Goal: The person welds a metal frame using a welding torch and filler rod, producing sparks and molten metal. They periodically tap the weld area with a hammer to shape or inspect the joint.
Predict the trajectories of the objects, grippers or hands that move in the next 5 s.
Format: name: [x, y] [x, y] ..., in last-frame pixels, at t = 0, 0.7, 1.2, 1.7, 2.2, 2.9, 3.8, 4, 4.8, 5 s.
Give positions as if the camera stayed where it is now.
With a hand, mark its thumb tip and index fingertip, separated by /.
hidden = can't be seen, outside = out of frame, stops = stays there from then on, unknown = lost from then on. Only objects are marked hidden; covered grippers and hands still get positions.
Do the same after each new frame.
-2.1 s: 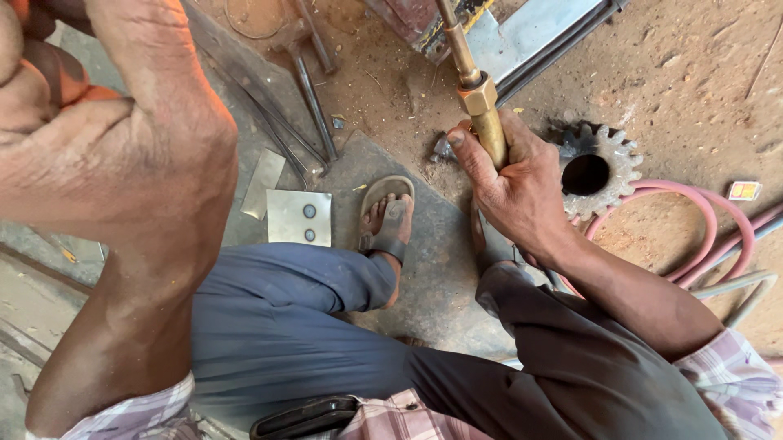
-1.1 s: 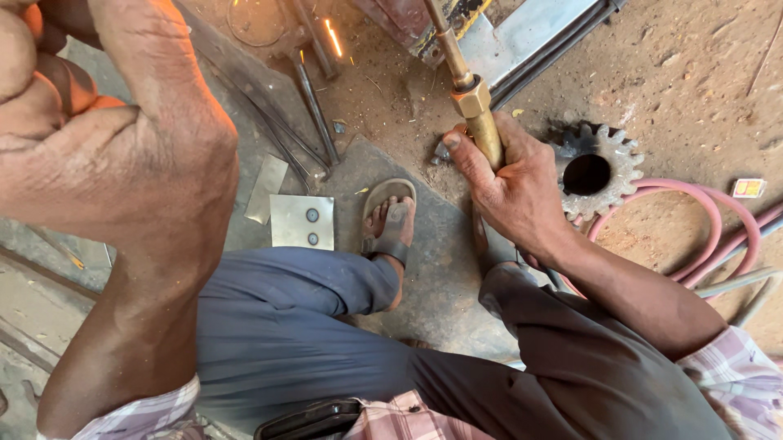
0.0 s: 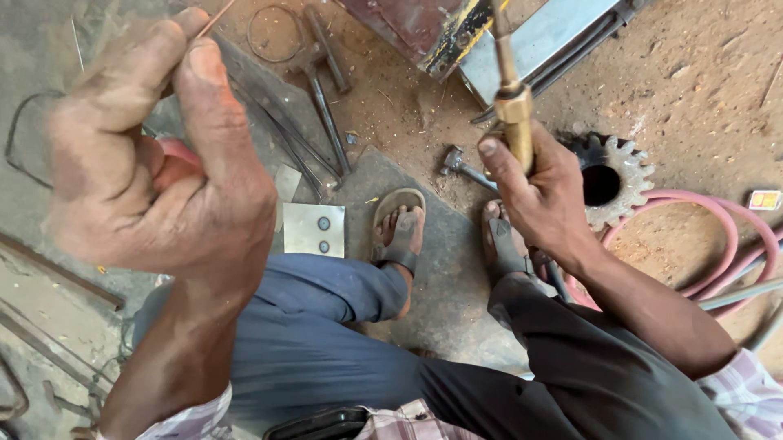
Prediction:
brass gas welding torch: [514, 104] [486, 96] [486, 98] [485, 97] [486, 96] [501, 98] [502, 122] stops
straight copper filler rod: [218, 17] hidden hidden hidden outside outside [283, 47] [286, 46] [284, 52] [281, 54]
left hand: [194, 56]/[159, 50] [194, 36]/outside [193, 37]/outside [196, 21]/[162, 6] [197, 9]/[164, 1] [168, 52]/[155, 20] [270, 109]/[247, 125] [270, 110]/[245, 127] [268, 110]/[246, 132] [267, 105]/[245, 124]
right hand: [488, 146]/[491, 148] [468, 141]/[477, 138] [466, 142]/[475, 140] [466, 142]/[476, 141] [466, 143]/[478, 144] [481, 140]/[485, 141] [486, 167]/[490, 168] stops

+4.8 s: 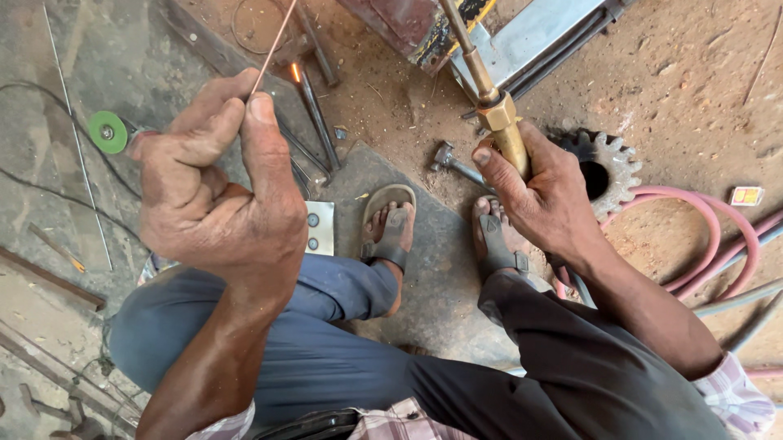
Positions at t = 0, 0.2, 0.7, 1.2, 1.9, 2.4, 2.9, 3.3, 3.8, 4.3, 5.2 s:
straight copper filler rod: [275, 44] [273, 47] [275, 44] [274, 27] [278, 21] [276, 15] [273, 19] [273, 20] [275, 17] [275, 20] [277, 12]
left hand: [261, 106]/[239, 128] [260, 100]/[237, 120] [262, 96]/[245, 116] [257, 94]/[237, 120] [257, 90]/[238, 118] [254, 87]/[242, 111] [251, 86]/[239, 109] [255, 81]/[241, 106] [257, 81]/[243, 106] [263, 85]/[244, 102] [257, 80]/[244, 102]

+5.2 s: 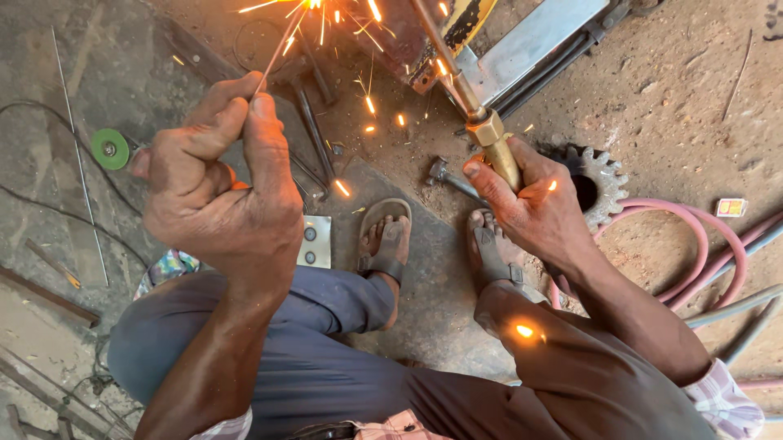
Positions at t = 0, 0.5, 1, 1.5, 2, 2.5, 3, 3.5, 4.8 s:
brass gas welding torch: [486, 128] [483, 127] [481, 130] [488, 135] [484, 130] [484, 131] [484, 133] [483, 133] [568, 122]
straight copper filler rod: [280, 48] [275, 58] [281, 57] [289, 41] [298, 48] [287, 54] [284, 56] [285, 58] [303, 48]
left hand: [261, 108]/[249, 128] [263, 107]/[251, 125] [265, 112]/[253, 126] [271, 103]/[256, 97] [279, 109]/[267, 111] [275, 113]/[263, 113] [275, 111]/[264, 111] [273, 109]/[261, 107] [287, 118]/[273, 123]
right hand: [472, 170]/[483, 169] [469, 169]/[478, 165] [470, 173]/[478, 170] [475, 174]/[477, 181] [474, 171]/[476, 174] [471, 173]/[472, 171] [471, 174]/[476, 177] [473, 175]/[478, 175] [535, 157]/[529, 159]

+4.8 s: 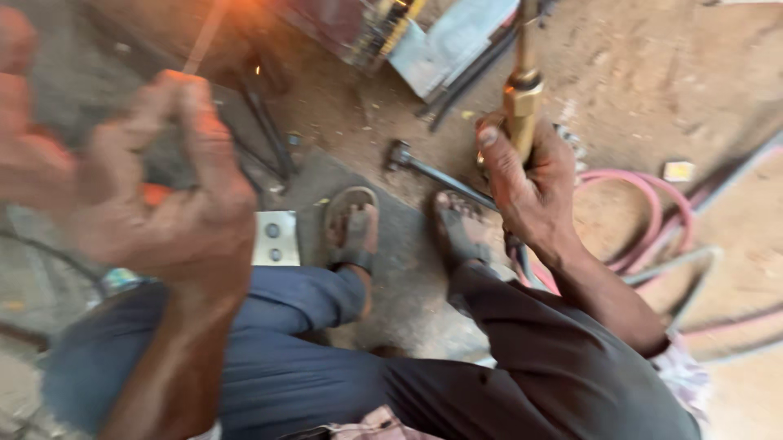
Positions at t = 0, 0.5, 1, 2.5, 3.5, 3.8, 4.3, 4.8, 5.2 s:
brass gas welding torch: [522, 98] [623, 119] [620, 138] [638, 130] [629, 126] [617, 126] [613, 132] [627, 129] [529, 134]
straight copper filler rod: [207, 34] [176, 17] outside stops
bent copper filler rod: hidden hidden hidden hidden hidden hidden hidden [377, 171] [312, 181]
left hand: [215, 116]/[200, 123] [380, 214]/[382, 207] [389, 86]/[379, 72] [375, 75]/[368, 66] [371, 85]/[367, 78] [380, 87]/[377, 82] [371, 89]/[367, 85] [358, 178]/[358, 173] [281, 283]/[295, 232]
right hand: [491, 137]/[487, 139] [575, 142]/[568, 131] [573, 152]/[566, 140] [591, 146]/[588, 137] [586, 139]/[577, 144] [577, 134]/[570, 141] [578, 143]/[572, 141] [589, 138]/[581, 141] [494, 158]/[492, 148]

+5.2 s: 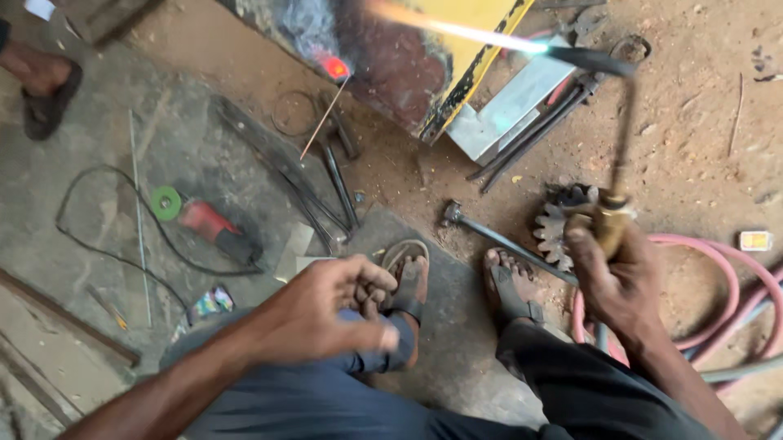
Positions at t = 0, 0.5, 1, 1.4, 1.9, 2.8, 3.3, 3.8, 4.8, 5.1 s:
brass gas welding torch: [611, 214] [491, 205] [490, 221] [486, 223] [485, 224] [500, 202] [474, 188] stops
straight copper filler rod: [324, 119] [324, 119] [324, 119] [324, 119] [324, 119] [324, 119] [316, 121] [308, 120] stops
bent copper filler rod: [397, 239] [161, 283] [204, 237] [224, 225] [228, 221] [228, 222] [230, 230] [210, 219] [207, 214] [211, 212]
left hand: [379, 331]/[390, 287] [171, 288]/[155, 278] [201, 257]/[194, 248] [223, 247]/[202, 238] [232, 248]/[208, 235] [230, 242]/[207, 232] [234, 236]/[216, 243] [206, 234]/[181, 230] [200, 233]/[186, 230] [204, 232]/[191, 226]
right hand: [575, 234]/[572, 224] [476, 228]/[488, 218] [474, 240]/[482, 230] [470, 242]/[478, 229] [469, 243]/[477, 228] [474, 231]/[481, 221] [458, 221]/[466, 224] [455, 224]/[460, 230] [458, 223]/[462, 221] [458, 223]/[461, 223]

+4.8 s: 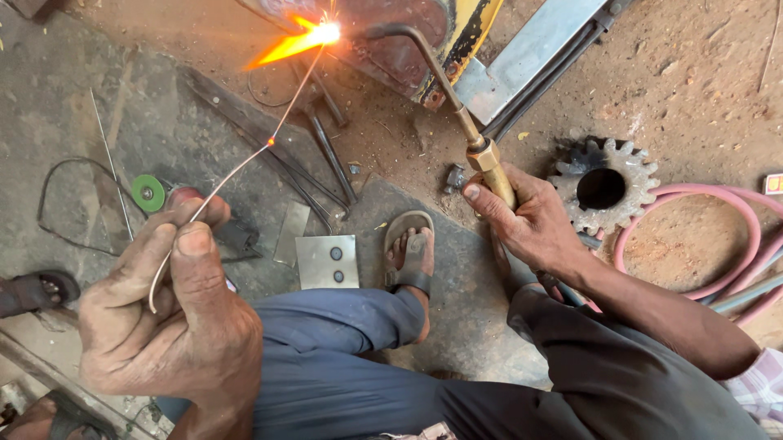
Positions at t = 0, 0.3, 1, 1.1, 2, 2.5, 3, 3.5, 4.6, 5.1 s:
brass gas welding torch: [483, 155] [483, 158] [481, 158] [493, 160] [458, 163] [454, 164] stops
straight copper filler rod: [297, 94] [302, 94] [307, 94] [306, 94] [297, 77] [303, 69] [306, 76] [311, 77] stops
bent copper filler rod: [198, 211] [202, 209] [208, 205] [206, 206] [136, 150] [154, 152] [164, 165] [174, 160] stops
left hand: [193, 234]/[177, 231] [197, 233]/[182, 227] [204, 230]/[188, 222] [198, 233]/[185, 226] [127, 177]/[141, 194] [149, 173]/[160, 192] [156, 177]/[176, 197] [168, 170]/[181, 196] [175, 170]/[186, 190] [172, 167]/[179, 188]
right hand: [471, 194]/[473, 190] [471, 194]/[473, 193] [471, 197]/[473, 198] [473, 200]/[477, 200] [440, 208]/[446, 212] [438, 209]/[447, 217] [441, 205]/[438, 199] stops

